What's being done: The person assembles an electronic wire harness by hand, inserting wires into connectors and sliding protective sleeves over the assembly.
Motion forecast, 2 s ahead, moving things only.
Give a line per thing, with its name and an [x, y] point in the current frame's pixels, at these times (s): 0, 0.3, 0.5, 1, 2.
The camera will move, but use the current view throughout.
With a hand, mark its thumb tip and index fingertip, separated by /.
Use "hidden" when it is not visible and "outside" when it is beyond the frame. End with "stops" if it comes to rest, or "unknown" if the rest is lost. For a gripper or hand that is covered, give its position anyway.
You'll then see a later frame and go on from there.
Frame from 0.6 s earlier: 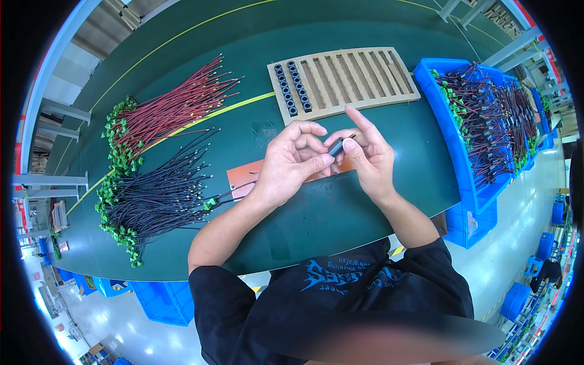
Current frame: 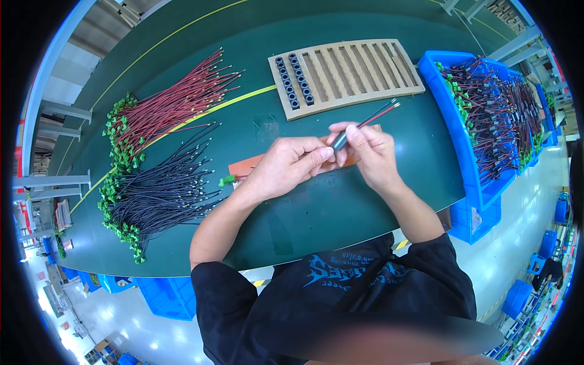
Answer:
dark cylindrical sleeve: [339, 141] [335, 139] [361, 121] [350, 132] [344, 132]
red and black wire pair with green connectors: [326, 150] [321, 149] [333, 136] [323, 143] [322, 141]
left hand: [325, 152]/[326, 164] [306, 161]/[305, 165] [282, 180]/[280, 172] [246, 171]/[247, 159] [249, 172]/[247, 167]
right hand: [354, 128]/[334, 125] [356, 123]/[334, 126] [376, 113]/[354, 115] [364, 125]/[347, 124] [358, 125]/[340, 125]

